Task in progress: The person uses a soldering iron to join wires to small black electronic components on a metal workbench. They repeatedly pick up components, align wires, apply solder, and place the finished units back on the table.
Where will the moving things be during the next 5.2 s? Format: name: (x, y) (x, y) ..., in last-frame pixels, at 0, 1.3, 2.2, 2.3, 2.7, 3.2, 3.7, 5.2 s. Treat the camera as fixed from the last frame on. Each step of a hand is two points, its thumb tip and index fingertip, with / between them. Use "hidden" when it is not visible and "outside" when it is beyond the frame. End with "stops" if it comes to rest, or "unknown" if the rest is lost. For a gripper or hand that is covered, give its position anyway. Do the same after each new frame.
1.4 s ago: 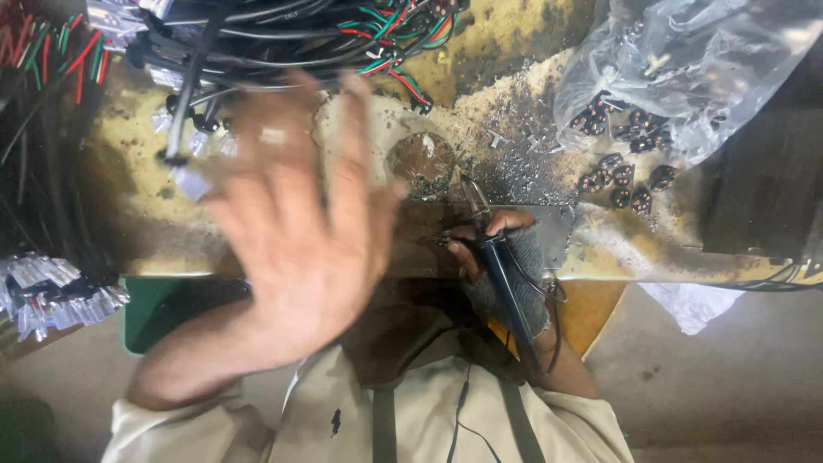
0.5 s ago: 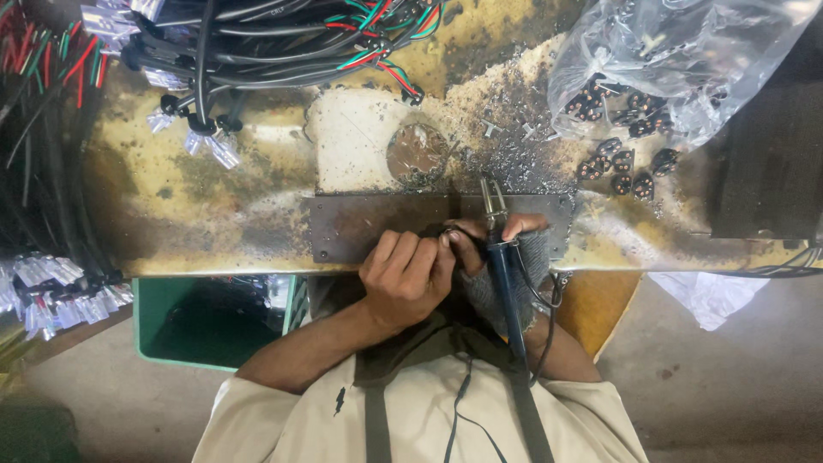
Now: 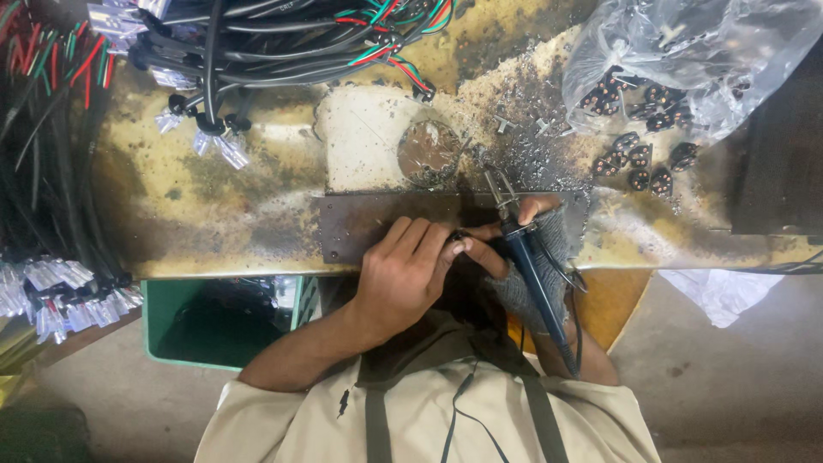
soldering iron with dark blue handle: (523, 257) (494, 269) (509, 256) (518, 253) (543, 246) (510, 263) (508, 258) (552, 253)
small black component with copper contacts: (458, 237) (453, 242) (457, 240) (464, 240) (479, 250) (461, 233) (453, 230) (481, 231)
left hand: (454, 246)/(446, 236) (426, 266)/(442, 245) (468, 249)/(446, 233) (467, 228)/(454, 236) (473, 233)/(469, 251) (435, 259)/(450, 215) (451, 243)/(442, 254) (471, 234)/(460, 232)
right hand: (467, 238)/(516, 215) (469, 252)/(483, 240) (467, 246)/(504, 223) (468, 245)/(513, 219) (484, 248)/(537, 210) (469, 239)/(471, 232) (469, 234)/(472, 230) (492, 232)/(537, 208)

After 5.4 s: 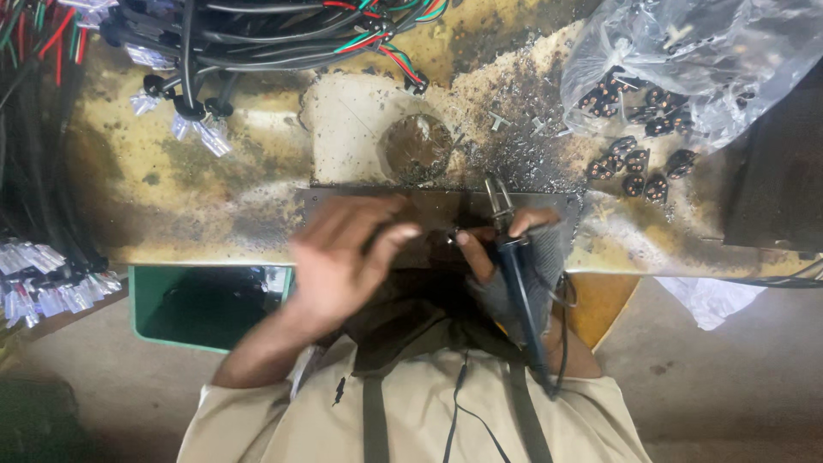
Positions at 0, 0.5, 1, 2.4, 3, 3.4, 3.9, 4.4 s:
soldering iron with dark blue handle: (512, 264) (485, 259) (522, 276) (525, 258) (526, 257) (489, 258) (530, 298) (510, 308)
black cable with coloured wires and clear terminals: hidden hidden hidden (429, 244) (384, 196) (404, 216) (418, 242) (424, 239)
small black component with copper contacts: (451, 237) (448, 231) (453, 218) (453, 218) (453, 218) (443, 225) (442, 231) (442, 231)
left hand: (395, 221)/(373, 211) (79, 212)/(61, 208) unknown
right hand: (463, 233)/(513, 223) (444, 241)/(488, 226) (520, 235)/(535, 225) (466, 245)/(511, 233) (474, 241)/(526, 226) (449, 245)/(484, 227) (491, 266)/(516, 254) (494, 273)/(511, 281)

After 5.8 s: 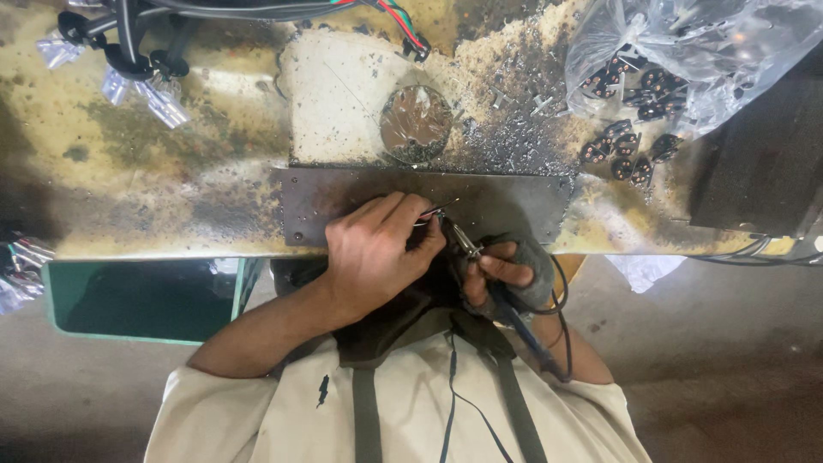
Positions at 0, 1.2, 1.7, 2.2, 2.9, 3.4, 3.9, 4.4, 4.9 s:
soldering iron with dark blue handle: (500, 293) (542, 255) (490, 250) (491, 249) (490, 256) (486, 243) (483, 249) (456, 247) (464, 250)
black cable with coloured wires and clear terminals: (419, 219) (418, 219) (426, 223) (412, 219) (412, 219) (414, 222) (386, 194) (404, 223) (404, 222)
small black component with copper contacts: (435, 215) (434, 216) (434, 217) (432, 209) (431, 223) (423, 232) (415, 212) (413, 211) (415, 218)
left hand: (435, 221)/(423, 214) (429, 219)/(419, 214) (426, 231)/(418, 216) (428, 226)/(427, 208) (428, 219)/(422, 214) (421, 217)/(415, 212) (408, 179)/(398, 181) (426, 224)/(421, 220) (410, 230)/(404, 223)
right hand: (486, 260)/(500, 255) (511, 237)/(526, 217) (454, 232)/(476, 223) (445, 225)/(464, 218) (437, 231)/(454, 224) (438, 216)/(484, 213) (432, 226)/(478, 214) (429, 240)/(444, 230) (428, 243)/(453, 230)

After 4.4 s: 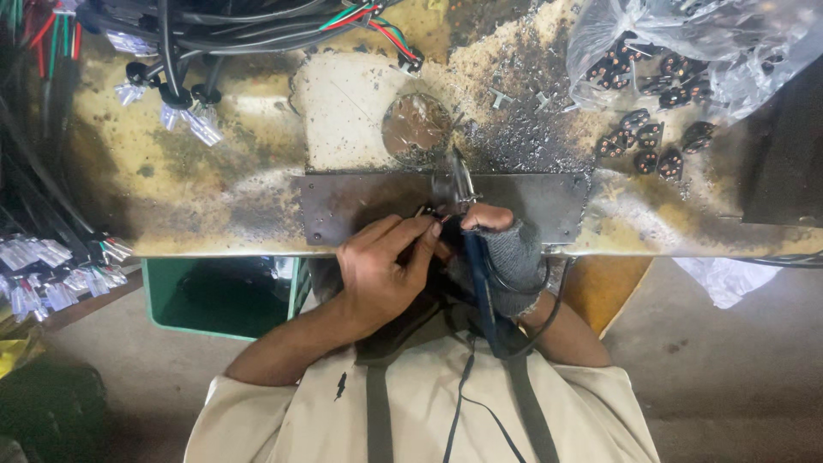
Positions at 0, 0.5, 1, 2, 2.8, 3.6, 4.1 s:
soldering iron with dark blue handle: (475, 248) (479, 251) (503, 274) (524, 289) (534, 290) (514, 302) (507, 272)
left hand: (434, 224)/(429, 220) (420, 231)/(414, 224) (425, 224)/(413, 219) stops
right hand: (448, 242)/(463, 232) (444, 244)/(467, 231) (469, 251)/(490, 238) (481, 267)/(496, 261) (498, 260)/(511, 257) (498, 262)/(510, 261) (471, 265)/(497, 238)

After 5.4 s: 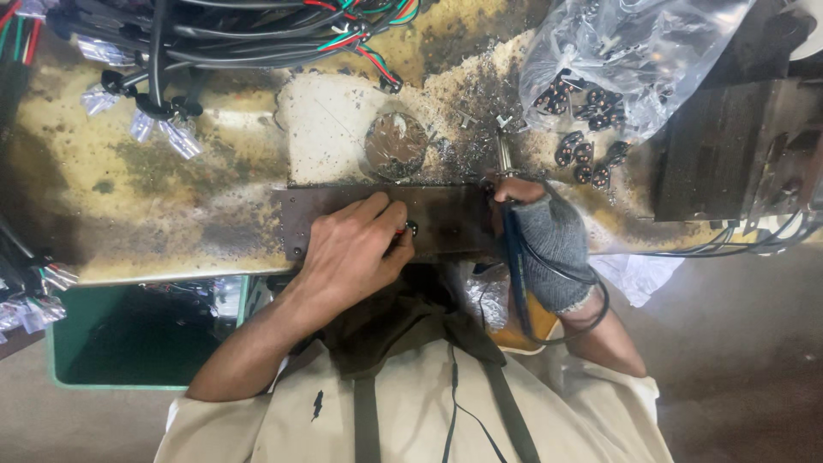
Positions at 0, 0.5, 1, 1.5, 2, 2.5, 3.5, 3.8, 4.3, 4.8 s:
soldering iron with dark blue handle: (512, 225) (509, 235) (475, 237) (468, 237) (469, 235) (456, 238) (458, 249) (488, 239) (493, 232) (491, 232)
black cable with coloured wires and clear terminals: (400, 231) (403, 232) (401, 227) (393, 226) (240, 28) hidden hidden hidden hidden hidden
black cable with coloured wires and clear terminals: hidden hidden hidden hidden hidden outside (31, 188) (424, 239) (427, 233) (440, 244)
small black component with copper contacts: hidden hidden (432, 216) (432, 219) (423, 208) (415, 214) stops
left hand: (406, 234)/(392, 228) (408, 236)/(394, 229) (409, 227)/(395, 225) (405, 228)/(384, 214) (243, 105)/outside (23, 188)/outside (129, 274)/(102, 278) (423, 260)/(413, 242) (413, 248)/(412, 222) (423, 252)/(427, 234)
right hand: (502, 215)/(502, 194) (489, 204)/(502, 186) (430, 224)/(472, 207) (425, 222)/(465, 207) (426, 210)/(463, 199) (414, 218)/(454, 206) (425, 235)/(449, 225) (445, 233)/(484, 219) (445, 228)/(485, 209) (448, 228)/(486, 203)

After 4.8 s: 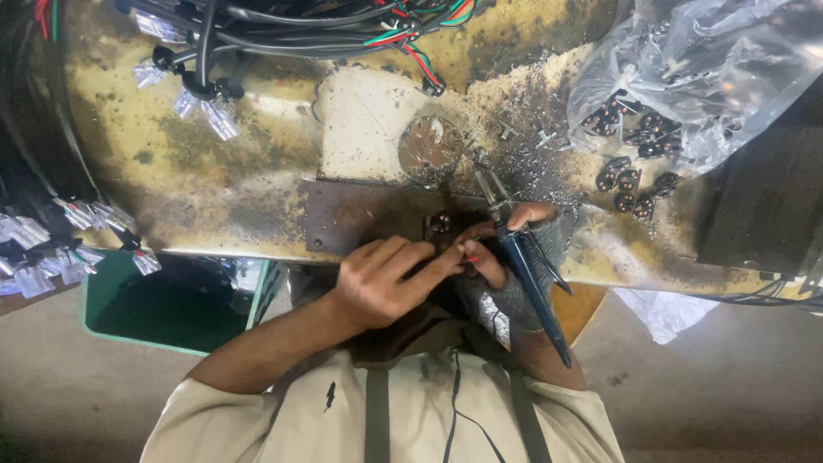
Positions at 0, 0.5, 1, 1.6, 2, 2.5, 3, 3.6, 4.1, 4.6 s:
soldering iron with dark blue handle: (516, 252) (509, 261) (516, 259) (528, 261) (526, 263) (524, 262) (517, 265) (517, 272) (480, 271) (491, 283)
black cable with coloured wires and clear terminals: (460, 258) (422, 248) (444, 251) (454, 260) (461, 257) (456, 265) (442, 273) (439, 255) (405, 180) (414, 247)
left hand: (442, 264)/(449, 247) (440, 246)/(430, 239) (440, 254)/(440, 273) (451, 251)/(446, 251) (459, 260)/(445, 251) (445, 272)/(443, 249) (429, 272)/(427, 266) (434, 249)/(432, 239) (412, 191)/(399, 181) (426, 250)/(418, 245)
right hand: (472, 242)/(515, 222) (460, 242)/(455, 237) (462, 246)/(458, 243) (464, 255)/(500, 240) (470, 253)/(507, 241) (468, 251)/(475, 244) (459, 257)/(462, 250) (465, 252)/(495, 245) (447, 252)/(476, 250) (457, 274)/(489, 250)

